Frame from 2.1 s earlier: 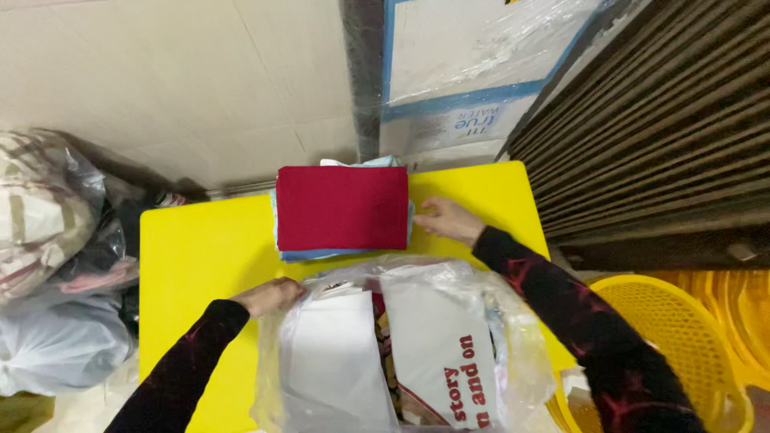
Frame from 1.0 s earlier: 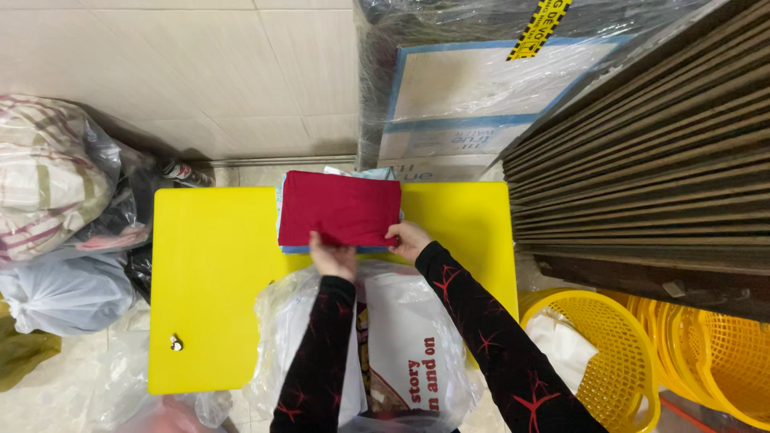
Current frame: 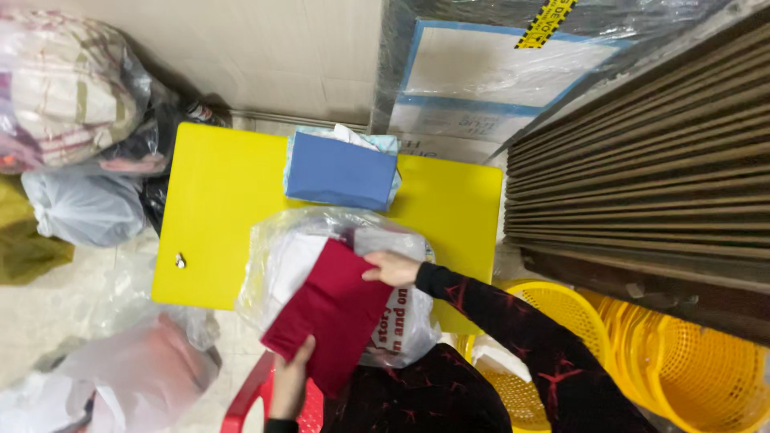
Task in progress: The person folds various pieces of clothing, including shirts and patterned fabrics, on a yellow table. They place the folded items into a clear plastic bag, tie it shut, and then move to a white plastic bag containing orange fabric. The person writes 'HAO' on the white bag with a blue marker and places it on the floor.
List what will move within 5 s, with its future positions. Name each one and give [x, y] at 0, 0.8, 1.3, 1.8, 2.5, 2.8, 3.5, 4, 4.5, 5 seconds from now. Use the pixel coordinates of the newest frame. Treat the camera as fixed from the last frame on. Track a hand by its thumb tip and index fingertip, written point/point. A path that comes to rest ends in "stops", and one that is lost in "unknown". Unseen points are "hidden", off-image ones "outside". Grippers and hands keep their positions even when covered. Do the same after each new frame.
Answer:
folded dark red cloth: [330, 315] [365, 313] [367, 314] [371, 274] stops
folded plain blue cloth: [342, 172] [342, 172] [342, 172] [342, 172] [340, 171] [340, 172] [313, 181] [349, 332] [352, 321] [345, 308]
left hand: [311, 339]/[309, 327] [377, 338]/[373, 338] [411, 337]/[408, 315] [378, 305]/[389, 288] [304, 187]/[277, 191] [304, 188]/[296, 206] [189, 205]/[243, 189] [327, 351]/[321, 336] [351, 343]/[332, 332] [382, 340]/[359, 301]
right hand: [362, 276]/[363, 262] [395, 263]/[396, 250] [418, 304]/[417, 290] [391, 273]/[387, 268] [374, 191]/[381, 199] [376, 191]/[379, 192] [390, 193]/[375, 164] [386, 288]/[381, 273] [382, 262]/[375, 251] [376, 289]/[372, 256]

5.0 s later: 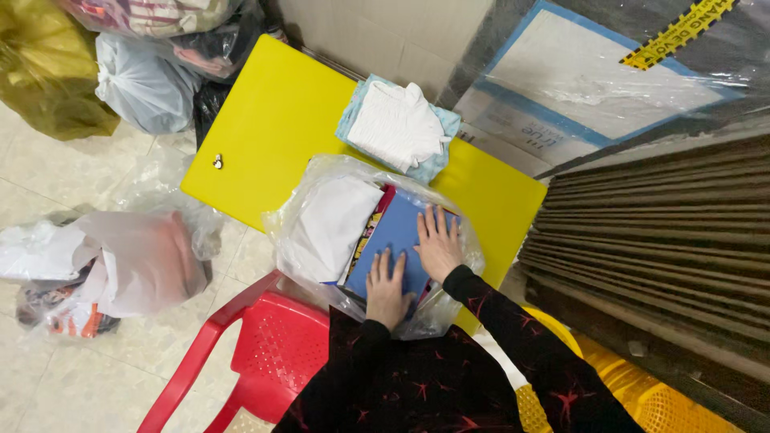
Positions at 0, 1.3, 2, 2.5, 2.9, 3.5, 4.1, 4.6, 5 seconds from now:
folded plain blue cloth: [403, 247] [434, 207] stops
white ribbed garment: [397, 124] [399, 132] [400, 134] [396, 136] [397, 260] [411, 244] [414, 247] [419, 261] [419, 261]
light blue patterned garment: [438, 150] [438, 150] [438, 150] [438, 150] [438, 150] [438, 150] [438, 150] [389, 138] [399, 154]
left hand: [410, 297]/[400, 254] [359, 133]/[347, 112] [372, 137]/[360, 126] [366, 171]/[354, 120] [376, 281]/[355, 260] [411, 287]/[425, 243] [415, 284]/[432, 233] [388, 168]/[385, 149] [356, 142]/[339, 142]
right hand: [415, 249]/[422, 215] [390, 175]/[403, 154] [417, 156]/[410, 165] [436, 155]/[435, 134] [422, 259]/[432, 246] [432, 261]/[431, 232] [428, 258]/[435, 226] [438, 148]/[457, 146] [426, 157]/[463, 162]

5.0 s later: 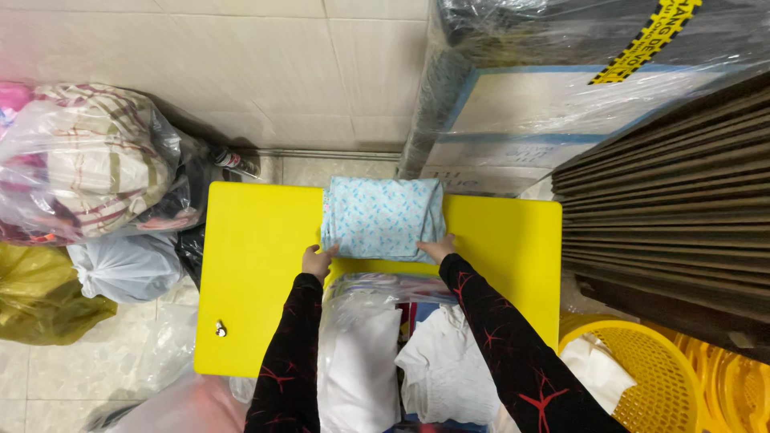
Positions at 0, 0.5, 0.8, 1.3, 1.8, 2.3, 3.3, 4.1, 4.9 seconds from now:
light blue patterned garment: [383, 219] [378, 214] [374, 224] outside outside [511, 410] [476, 389] [456, 378] [442, 399]
clear plastic bag: [407, 357] [407, 357] [407, 357] [407, 357] [407, 357] [420, 353] [402, 350] [394, 346] [394, 346]
left hand: [338, 246]/[321, 247] [338, 221]/[325, 227] [341, 225]/[323, 200] [367, 424]/[347, 365] outside/[432, 408] [476, 384]/[478, 329] [463, 360]/[476, 325] [480, 365]/[482, 313] outside/[396, 391]
right hand: [412, 240]/[450, 229] [411, 231]/[420, 235] [405, 244]/[406, 229] [463, 317]/[453, 296] [503, 333]/[492, 316] [495, 290]/[494, 280] [487, 298]/[490, 294] [500, 373]/[495, 345] [449, 402]/[448, 343]

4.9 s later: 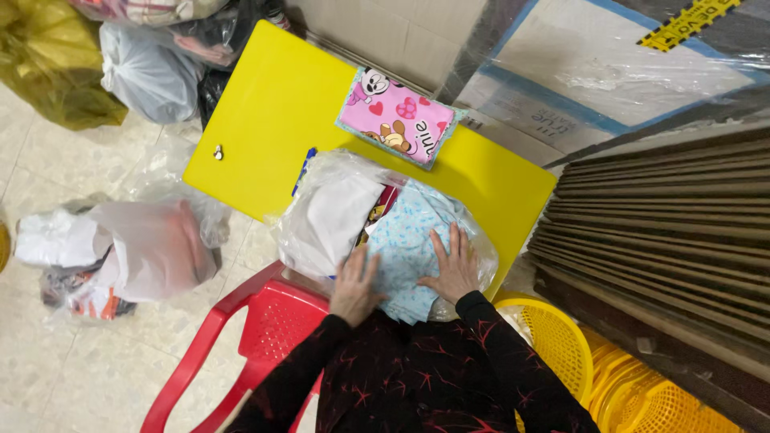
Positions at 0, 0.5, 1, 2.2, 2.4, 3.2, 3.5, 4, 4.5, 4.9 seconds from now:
light blue patterned garment: [415, 247] [411, 251] [422, 246] [439, 267] stops
pink Minnie Mouse cloth: [397, 117] [397, 117] [397, 117] [397, 117] [397, 117] [411, 130] [407, 130] [379, 143] [351, 238] [344, 239]
clear plastic bag: [383, 235] [383, 235] [391, 242] [404, 252] [404, 252] [404, 252] [404, 252] [404, 252] [404, 252] [402, 265]
left hand: [383, 298]/[375, 256] [321, 303]/[314, 292] [362, 330]/[362, 328] [433, 227]/[440, 200] [370, 123]/[366, 122] [377, 117]/[363, 120] [374, 115]/[360, 119] [325, 182]/[309, 120] [343, 290]/[315, 263] [311, 261]/[289, 248]
right hand: [418, 283]/[434, 231] [426, 285]/[420, 254] [419, 322]/[412, 311] [458, 167]/[467, 163] [450, 150]/[454, 152] [437, 139]/[443, 140] [435, 135]/[444, 130] [438, 133]/[429, 114] [379, 207]/[376, 192] [376, 218]/[369, 193]

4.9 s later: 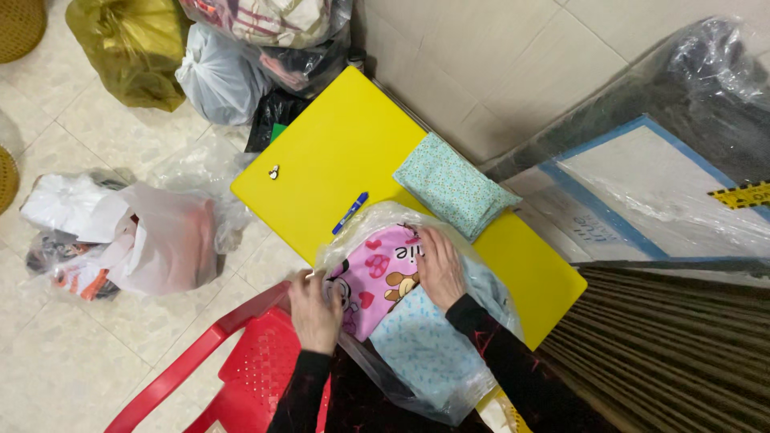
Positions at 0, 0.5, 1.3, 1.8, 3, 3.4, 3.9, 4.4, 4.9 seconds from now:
pink Minnie Mouse cloth: [379, 274] [391, 278] [380, 282] [403, 260] [408, 246] stops
mint green floral garment: [454, 185] [454, 185] [454, 185] [454, 185] [477, 181] [475, 181] [492, 153] [401, 317] [384, 283]
left hand: [339, 286]/[322, 267] [345, 246]/[341, 241] [323, 296]/[315, 284] [399, 262]/[402, 227] [443, 165]/[422, 163] [451, 161]/[433, 153] [455, 142]/[450, 85] [374, 354]/[364, 312] [365, 335]/[345, 306]
right hand: [416, 261]/[418, 235] [373, 297]/[377, 245] [375, 258]/[390, 237] [408, 288]/[409, 267] [495, 214]/[499, 214] [495, 207]/[495, 206] [534, 182]/[534, 164] [447, 305]/[439, 290] [433, 272]/[425, 235]

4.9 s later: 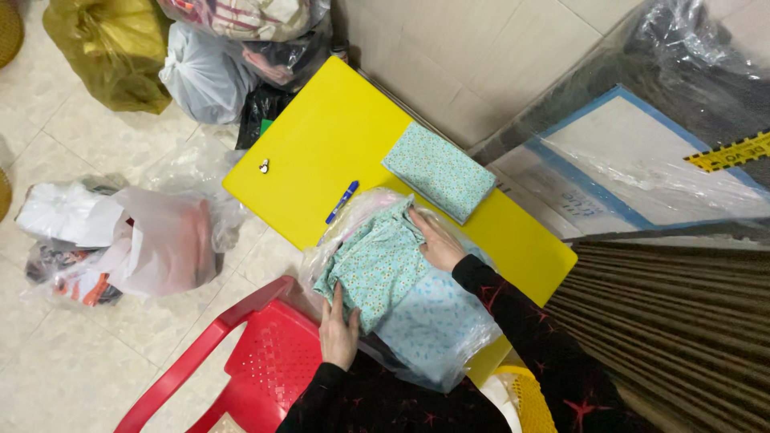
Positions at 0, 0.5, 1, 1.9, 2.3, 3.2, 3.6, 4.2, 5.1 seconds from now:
mint green floral garment: [375, 262] [378, 266] [378, 275] [392, 268] [390, 260] [375, 268] stops
mint green floral garment: [439, 172] [439, 172] [439, 172] [439, 172] [439, 172] [439, 172] [440, 155] stops
clear plastic bag: [401, 289] [401, 289] [422, 292] [421, 282] [416, 278] [410, 285] stops
left hand: [357, 312]/[335, 284] [365, 312]/[340, 289] [387, 202]/[384, 188] [325, 283]/[308, 271] [310, 295]/[297, 275] [371, 146]/[374, 145] [395, 155]/[386, 145] [396, 145]/[381, 143] [420, 136]/[414, 128]
right hand: [424, 248]/[414, 212] [423, 250]/[413, 225] [389, 268]/[391, 226] [350, 313]/[341, 274] [349, 305]/[344, 271] [506, 202]/[504, 200] [470, 190]/[477, 194] [466, 185]/[469, 195] [472, 170]/[474, 168]

